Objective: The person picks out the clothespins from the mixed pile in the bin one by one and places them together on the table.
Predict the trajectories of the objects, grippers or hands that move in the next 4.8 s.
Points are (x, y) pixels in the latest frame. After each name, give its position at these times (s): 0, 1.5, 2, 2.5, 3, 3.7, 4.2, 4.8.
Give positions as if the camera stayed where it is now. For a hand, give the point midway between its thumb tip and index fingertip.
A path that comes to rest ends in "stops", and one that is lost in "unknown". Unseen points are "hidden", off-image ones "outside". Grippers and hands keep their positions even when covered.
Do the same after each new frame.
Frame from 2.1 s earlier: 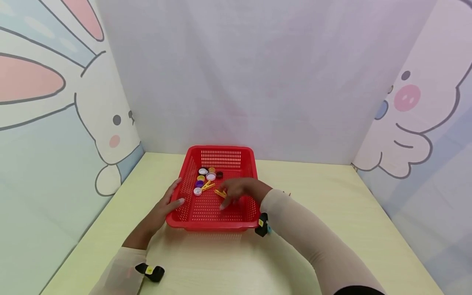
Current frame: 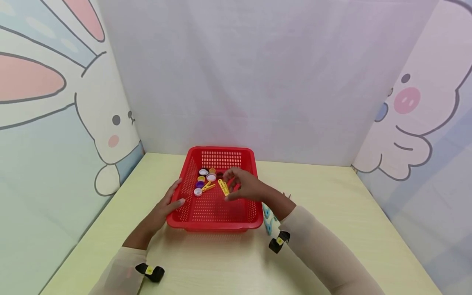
yellow clothespin: (223, 188) (260, 200) (276, 207) (283, 221) (279, 228) stops
right hand: (223, 192) (255, 205) (271, 211) (280, 225) (277, 233) (276, 230) (276, 229) (277, 223)

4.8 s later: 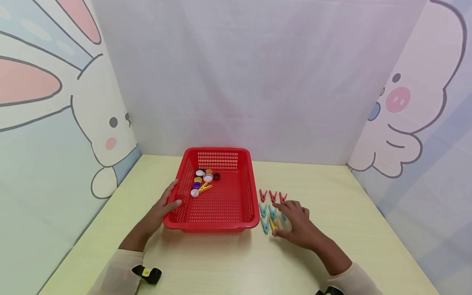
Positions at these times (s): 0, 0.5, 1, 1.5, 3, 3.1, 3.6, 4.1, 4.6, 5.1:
right hand: (273, 222) (273, 209) (254, 195) (232, 180) (203, 176) (202, 178) (204, 183) (206, 187) stops

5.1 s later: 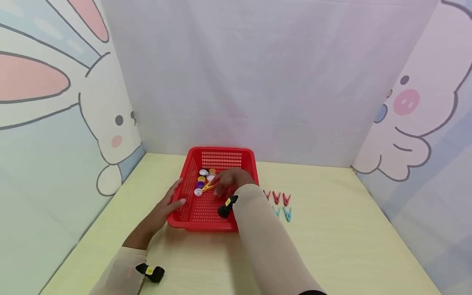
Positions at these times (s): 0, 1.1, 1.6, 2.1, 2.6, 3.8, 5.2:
yellow clothespin: (209, 187) (215, 184) (212, 183) (210, 182) (210, 179) (235, 181) (281, 226)
right hand: (211, 189) (212, 188) (211, 189) (210, 189) (208, 183) (232, 185) (278, 229)

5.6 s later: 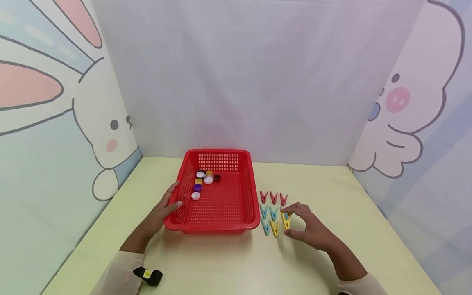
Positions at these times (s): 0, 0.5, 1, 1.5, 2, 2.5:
yellow clothespin: (286, 221) (288, 228) stops
right hand: (283, 226) (286, 231) stops

